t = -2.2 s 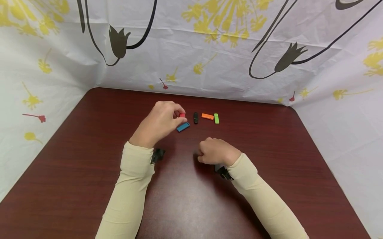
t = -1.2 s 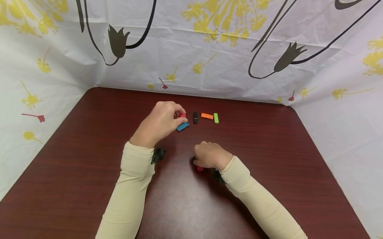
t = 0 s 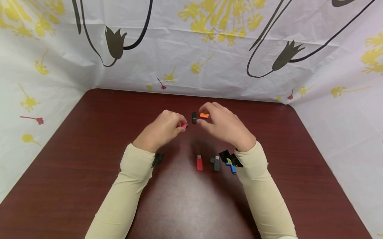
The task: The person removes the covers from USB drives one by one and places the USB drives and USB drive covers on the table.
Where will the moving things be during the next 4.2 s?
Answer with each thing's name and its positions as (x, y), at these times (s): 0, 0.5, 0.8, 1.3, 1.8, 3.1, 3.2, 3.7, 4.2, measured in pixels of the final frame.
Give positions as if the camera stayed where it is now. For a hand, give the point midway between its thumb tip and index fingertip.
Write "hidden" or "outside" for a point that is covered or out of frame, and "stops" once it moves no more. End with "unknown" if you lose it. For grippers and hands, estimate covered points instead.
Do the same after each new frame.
red USB drive cover: (184, 125) (193, 144) (194, 152) (195, 156) stops
teal USB drive: (187, 125) (187, 125) (187, 125) (187, 125) (187, 125) (187, 125) (187, 125) (179, 127) (183, 132)
left hand: (189, 129) (194, 148) (194, 152) (194, 154) (195, 157) (173, 110) (173, 108) (171, 107) unknown
right hand: (202, 118) (207, 114) (213, 113) (215, 113) (216, 114) (190, 116) (187, 116) (181, 125) (187, 133)

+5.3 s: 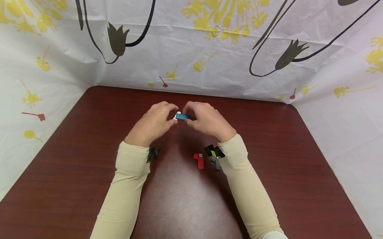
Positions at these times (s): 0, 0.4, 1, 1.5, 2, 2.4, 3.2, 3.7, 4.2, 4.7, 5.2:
teal USB drive: (185, 117) (184, 116) (185, 116) (188, 115) (191, 116) (191, 116) (207, 114) (194, 131) hidden hidden hidden
teal USB drive cover: (178, 116) (176, 115) (178, 116) (179, 115) (182, 116) (182, 116) (168, 111) (174, 116) (177, 119) stops
left hand: (181, 116) (184, 119) (185, 118) (187, 117) (189, 118) (189, 118) (174, 114) (181, 119) stops
right hand: (188, 119) (186, 117) (187, 118) (190, 118) (192, 119) (194, 118) (211, 117) (201, 136) (186, 154) (183, 164) (183, 165)

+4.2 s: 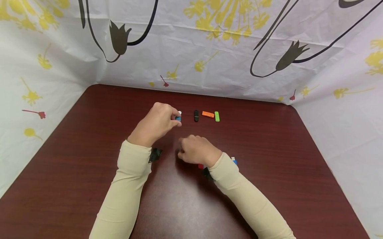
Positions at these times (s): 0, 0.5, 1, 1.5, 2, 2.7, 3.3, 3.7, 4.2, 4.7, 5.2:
teal USB drive cover: (178, 119) (177, 118) (177, 118) (179, 121) (177, 143) (179, 153) stops
left hand: (184, 121) (184, 119) (184, 119) (184, 123) (176, 146) (178, 154) (184, 147) (189, 119) (195, 103) (194, 106) (195, 108)
right hand: (187, 154) (184, 163) (183, 164) (194, 142) (215, 122) (225, 118) (231, 115) (232, 109) (227, 98) (225, 109) (220, 118)

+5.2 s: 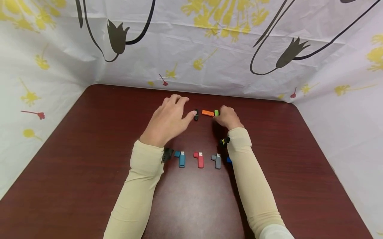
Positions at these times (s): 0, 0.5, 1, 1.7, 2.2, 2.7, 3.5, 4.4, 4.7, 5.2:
lime green USB drive: (217, 114) (218, 115) (223, 117) (218, 112) (212, 116) (209, 117) (209, 118) (211, 119) (221, 114) (233, 124)
lime green USB drive cover: (216, 112) (216, 112) (221, 115) (213, 108) (204, 114) (200, 116) (201, 116) (202, 118) (193, 114) (192, 112)
left hand: (194, 107) (194, 107) (193, 107) (196, 108) (206, 114) (207, 118) (208, 117) (209, 119) (200, 116) (199, 114)
right hand: (220, 117) (223, 119) (230, 122) (223, 114) (218, 117) (212, 119) (210, 120) (215, 121) (225, 117) (239, 128)

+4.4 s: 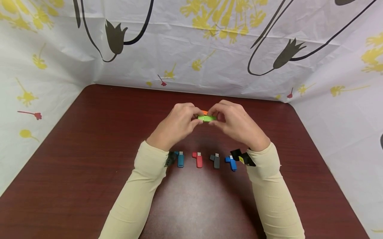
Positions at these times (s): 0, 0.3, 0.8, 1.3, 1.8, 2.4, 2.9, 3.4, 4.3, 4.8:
lime green USB drive: (209, 119) (219, 114) (231, 125) (229, 137) (230, 147) stops
lime green USB drive cover: (200, 118) (191, 114) (191, 112) (193, 114) (193, 114) (194, 115) (196, 115) (199, 118) (224, 133) hidden
left hand: (207, 119) (198, 116) (197, 114) (199, 116) (200, 117) (201, 117) (202, 119) (205, 121) (228, 134) (230, 139)
right hand: (213, 121) (223, 117) (236, 128) (237, 141) (235, 147) (235, 147) (231, 124) (227, 111) (232, 109) (237, 107)

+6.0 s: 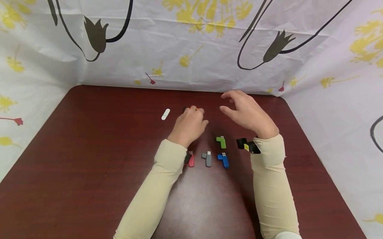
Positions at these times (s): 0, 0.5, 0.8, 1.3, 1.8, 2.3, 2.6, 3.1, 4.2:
orange USB drive: (197, 111) (197, 111) (197, 111) (196, 110) (196, 110) (197, 115) (198, 120) (200, 126) (192, 110)
left hand: (209, 119) (185, 104) (177, 98) (176, 98) (178, 99) stops
right hand: (225, 103) (212, 96) (203, 97) (200, 112) (200, 112) (201, 116) (205, 120) (204, 119) (198, 111)

